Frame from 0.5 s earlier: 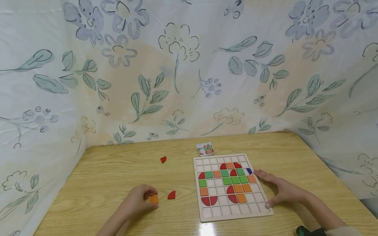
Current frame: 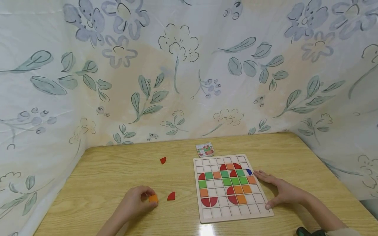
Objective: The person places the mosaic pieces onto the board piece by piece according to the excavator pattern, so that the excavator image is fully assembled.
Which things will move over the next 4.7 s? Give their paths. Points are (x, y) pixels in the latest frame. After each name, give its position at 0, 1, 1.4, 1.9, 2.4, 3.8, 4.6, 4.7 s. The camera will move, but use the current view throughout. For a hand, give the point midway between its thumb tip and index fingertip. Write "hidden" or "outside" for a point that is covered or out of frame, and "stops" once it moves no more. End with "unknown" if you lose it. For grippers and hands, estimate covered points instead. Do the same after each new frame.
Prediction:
orange square mosaic tile: (153, 199) (189, 195) (212, 192) (229, 188) (248, 196) (250, 198) stops
left hand: (158, 202) (194, 198) (216, 195) (234, 192) (252, 199) (197, 167) (165, 162) (165, 162)

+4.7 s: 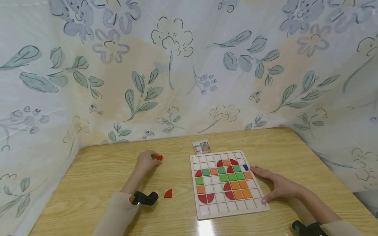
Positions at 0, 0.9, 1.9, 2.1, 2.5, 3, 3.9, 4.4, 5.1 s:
red quarter-circle mosaic tile: (159, 157) (164, 155) (218, 178) (230, 184) (249, 190) (254, 191) stops
left hand: (161, 159) (166, 157) (221, 181) (233, 186) (253, 193) (259, 195) (260, 191) (227, 176) (174, 198)

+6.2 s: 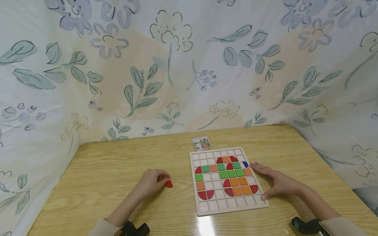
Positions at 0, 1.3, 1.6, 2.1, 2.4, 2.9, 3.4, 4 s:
red quarter-circle mosaic tile: (169, 184) (169, 181) (169, 182) (179, 172) (212, 174) (245, 178) (250, 179) (252, 180)
left hand: (170, 180) (171, 182) (172, 184) (184, 175) (215, 177) (249, 181) (253, 182) (255, 183)

